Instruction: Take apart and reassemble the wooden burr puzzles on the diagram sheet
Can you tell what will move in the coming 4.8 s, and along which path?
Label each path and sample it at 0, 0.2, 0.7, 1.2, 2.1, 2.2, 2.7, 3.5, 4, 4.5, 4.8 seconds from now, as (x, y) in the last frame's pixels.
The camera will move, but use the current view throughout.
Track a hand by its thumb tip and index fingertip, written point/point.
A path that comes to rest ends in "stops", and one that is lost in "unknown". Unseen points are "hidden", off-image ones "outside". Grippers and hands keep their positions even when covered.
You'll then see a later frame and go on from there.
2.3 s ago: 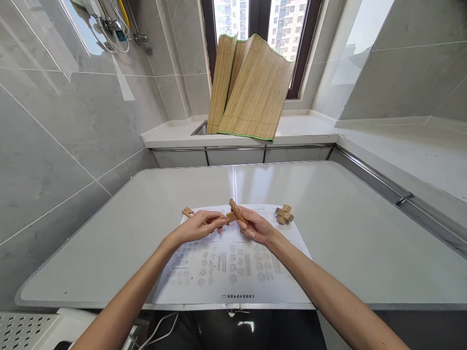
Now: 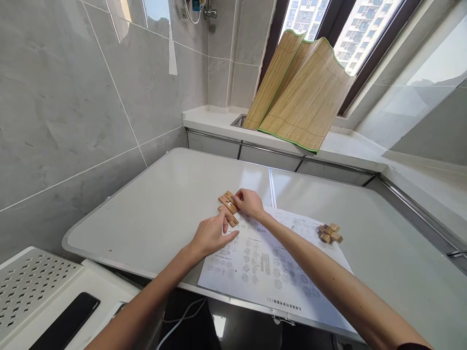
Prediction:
flat brown wooden piece with side notch: (231, 218) (231, 217) (222, 212) (225, 209) stops
pale notched wooden block: (331, 232) (331, 232) (331, 232) (330, 226) (291, 213) (290, 207) (282, 204) (287, 205) (290, 206) (284, 207) (285, 205)
pale notched wooden block: (325, 237) (325, 237) (325, 237) (323, 229) (275, 214) (272, 209) (265, 207) (265, 211) (266, 213) (279, 205) (281, 203)
pale wooden key block with rounded neck: (337, 237) (337, 237) (337, 237) (334, 230) (288, 217) (285, 213) (280, 208) (276, 205) (273, 206) (275, 204) (277, 202)
left hand: (237, 231)/(230, 223) (237, 227)/(228, 222) (232, 225)/(228, 224) (234, 230)/(229, 232) (300, 221)/(290, 216) (301, 218)/(294, 216) (289, 214)/(284, 201) (289, 217)/(282, 200) (289, 219)/(284, 204) (280, 223)/(276, 206) (282, 222)/(275, 202)
right hand: (236, 197)/(236, 201) (235, 200)/(234, 202) (270, 237)/(260, 235) (355, 238)/(344, 235) (302, 221)/(300, 234) (298, 217)/(293, 229) (285, 213)/(281, 214) (289, 208)/(285, 210) (288, 210)/(284, 210) (292, 204)/(287, 206) (293, 203)/(288, 204)

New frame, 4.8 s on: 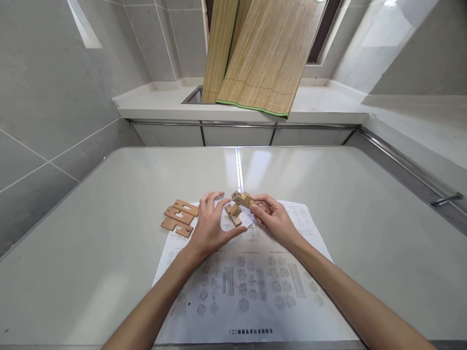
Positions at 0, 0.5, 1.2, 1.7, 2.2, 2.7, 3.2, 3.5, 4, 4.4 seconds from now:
pale notched wooden block: (234, 217) (234, 217) (234, 217) (234, 217) (234, 217) (230, 221) (230, 221) (221, 229) (165, 247) (166, 246)
pale notched wooden block: (246, 198) (234, 206) (218, 199) (218, 214) (225, 221) (224, 225) (223, 225) (215, 236) (158, 263) (161, 261)
pale wooden key block with rounded neck: (241, 199) (243, 205) (237, 206) (243, 207) (240, 211) (235, 216) (236, 218) (227, 223) (170, 239) (172, 238)
left hand: (245, 227)/(234, 203) (236, 213)/(235, 213) (222, 205)/(217, 210) (220, 217)/(215, 225) (237, 230)/(230, 215) (241, 227)/(234, 206) (242, 228)/(234, 207) (230, 235)/(222, 210) (181, 248)/(161, 231) (182, 246)/(164, 232)
right hand: (251, 205)/(249, 203) (248, 209)/(245, 206) (244, 210)/(245, 211) (249, 213)/(256, 216) (246, 218)/(252, 219) (241, 220)/(243, 223) (244, 217)/(243, 223) (246, 213)/(247, 223) stops

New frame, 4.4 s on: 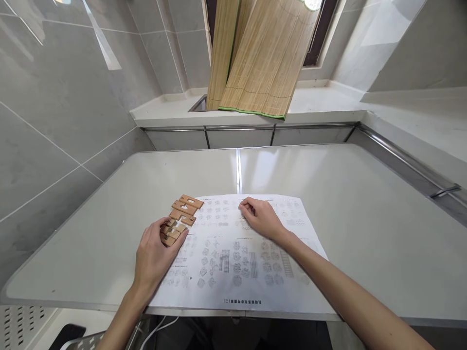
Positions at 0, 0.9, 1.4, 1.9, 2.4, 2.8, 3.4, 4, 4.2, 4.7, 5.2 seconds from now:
flat brown wooden piece with side notch: (184, 207) (184, 207) (184, 207) (184, 207) (185, 207) (186, 205) (186, 205) (208, 213) (222, 218) (233, 242) (235, 241)
flat brown wooden piece with side notch: (182, 218) (182, 218) (182, 218) (182, 218) hidden hidden hidden (194, 215) (200, 221) (221, 244) (215, 258)
flat brown wooden piece with closed slot: (191, 201) (191, 201) (191, 201) (191, 201) (191, 201) (192, 200) (194, 199) (217, 208) (230, 214) (244, 240) (247, 239)
pale notched wooden block: (172, 230) (163, 243) stops
pale notched wooden block: (167, 237) (146, 258) stops
pale wooden key block with rounded neck: (177, 226) (168, 237) stops
left hand: (185, 230)/(171, 219) (172, 259)/(152, 232) (166, 257)/(155, 237) (166, 255)/(153, 233) (195, 220)/(187, 202) (199, 216)/(190, 202) (199, 217)/(192, 203) (220, 230)/(218, 211) (232, 241)/(229, 217) (239, 279)/(246, 247) (220, 274)/(222, 243)
right hand: (242, 207)/(243, 214) (267, 235)/(263, 234) (288, 254)/(284, 250) (288, 254)/(284, 251) (287, 252)/(283, 250) (287, 252)/(283, 250) (287, 254)/(283, 251) (285, 253)/(283, 251) (286, 254)/(283, 252) (272, 258)/(267, 250) (244, 265)/(241, 233)

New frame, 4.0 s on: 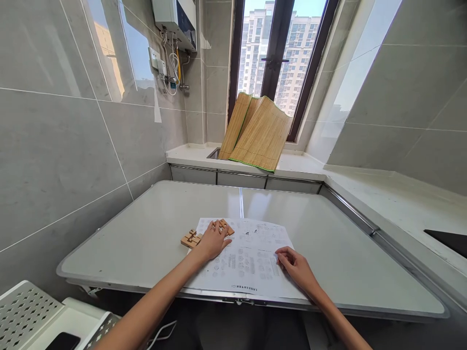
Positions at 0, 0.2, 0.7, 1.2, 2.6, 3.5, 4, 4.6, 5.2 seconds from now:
flat brown wooden piece with side notch: (221, 228) (232, 233) (241, 247) stops
flat brown wooden piece with side notch: (212, 227) (218, 231) (234, 244) (230, 253) (228, 255) (229, 260) (231, 265) stops
flat brown wooden piece with closed slot: (227, 227) (237, 232) (248, 249) (250, 250) (240, 251) (242, 262) (242, 268) (237, 270) (238, 271)
left hand: (231, 240)/(229, 226) (240, 249)/(237, 232) (246, 269)/(251, 248) (233, 263)/(235, 242) (220, 251)/(212, 263) (221, 251)/(222, 264) (224, 256)/(223, 271) (225, 257)/(223, 273) (224, 258)/(223, 275)
right hand: (277, 253)/(275, 256) (277, 253)/(275, 257) (268, 256)/(265, 253) (249, 261)/(248, 239) (238, 265)/(236, 235) (238, 275)/(237, 239) (241, 280)/(234, 242) (235, 281)/(231, 243) (234, 287)/(232, 247)

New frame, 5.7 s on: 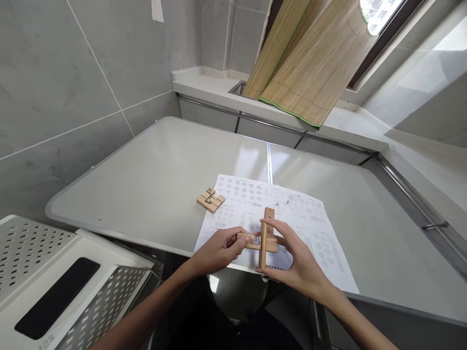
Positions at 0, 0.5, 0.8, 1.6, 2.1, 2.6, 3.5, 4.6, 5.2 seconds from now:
flat brown wooden piece with side notch: (269, 216) (269, 216) (269, 216) (269, 216) (269, 216) (268, 220) (290, 226) (269, 243) (287, 228)
flat brown wooden piece with side notch: (255, 243) (256, 247) (257, 246) (257, 240) (258, 239) (257, 235) (271, 230) (265, 232) (280, 219)
flat brown wooden piece with closed slot: (263, 246) (260, 249) (262, 249) (262, 243) (263, 243) (263, 237) (280, 234) (273, 231) (295, 220)
left hand: (254, 237)/(248, 252) (254, 239)/(249, 255) (256, 240)/(249, 254) (255, 235)/(251, 251) (255, 234)/(251, 250) (254, 231)/(250, 245) (272, 231)/(275, 237) (266, 233)/(263, 220) (271, 220)/(266, 201)
right hand: (261, 267)/(263, 223) (259, 270)/(261, 224) (262, 270)/(263, 224) (262, 266)/(263, 220) (262, 270)/(264, 218) (272, 238)/(273, 205) (292, 250)/(292, 205) (270, 256)/(269, 219) (287, 241)/(287, 210)

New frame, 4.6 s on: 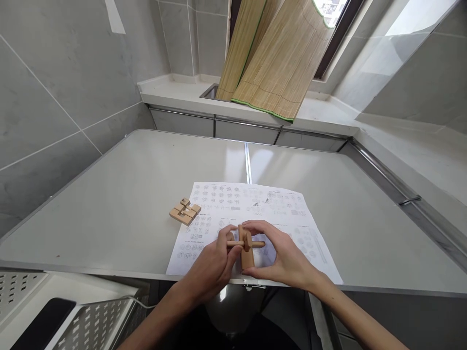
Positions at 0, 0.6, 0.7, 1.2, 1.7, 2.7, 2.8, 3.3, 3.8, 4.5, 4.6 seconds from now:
flat brown wooden piece with side notch: (247, 254) (261, 236) (271, 224) (309, 199) (303, 197) (308, 196) stops
flat brown wooden piece with side notch: (240, 243) (249, 229) (262, 215) (304, 194) (298, 194) (304, 194) stops
flat brown wooden piece with closed slot: (247, 241) (266, 226) (277, 215) (315, 194) (306, 193) (311, 191) stops
pale notched wooden block: (185, 212) (185, 212) (185, 212) (184, 214) (184, 213) (192, 206) (192, 208) (251, 244) (249, 245) (234, 244) (235, 244)
pale notched wooden block: (181, 217) (181, 217) (181, 217) (179, 219) (179, 218) (188, 209) (188, 211) (242, 247) (234, 244) (232, 229) (234, 229)
pale wooden key block with rounded neck: (190, 206) (190, 206) (190, 206) (189, 207) (189, 207) (194, 202) (195, 204) (257, 241) (258, 245) (238, 236) (235, 237)
left hand: (241, 245)/(240, 229) (239, 233)/(237, 210) (232, 231)/(229, 210) (192, 220)/(175, 198) (193, 218)/(176, 198) (201, 207)/(184, 190) (203, 210)/(185, 191) (261, 260)/(256, 223) (247, 264)/(239, 229) (243, 254)/(237, 221) (244, 255)/(237, 222)
right hand: (247, 269)/(242, 229) (259, 252)/(259, 216) (270, 238)/(270, 210) (302, 204)/(313, 192) (298, 205)/(305, 188) (314, 255)/(312, 235) (312, 254)/(309, 234) (281, 256)/(274, 249) (257, 259)/(260, 253) (251, 238)/(245, 235) (245, 238)/(242, 235)

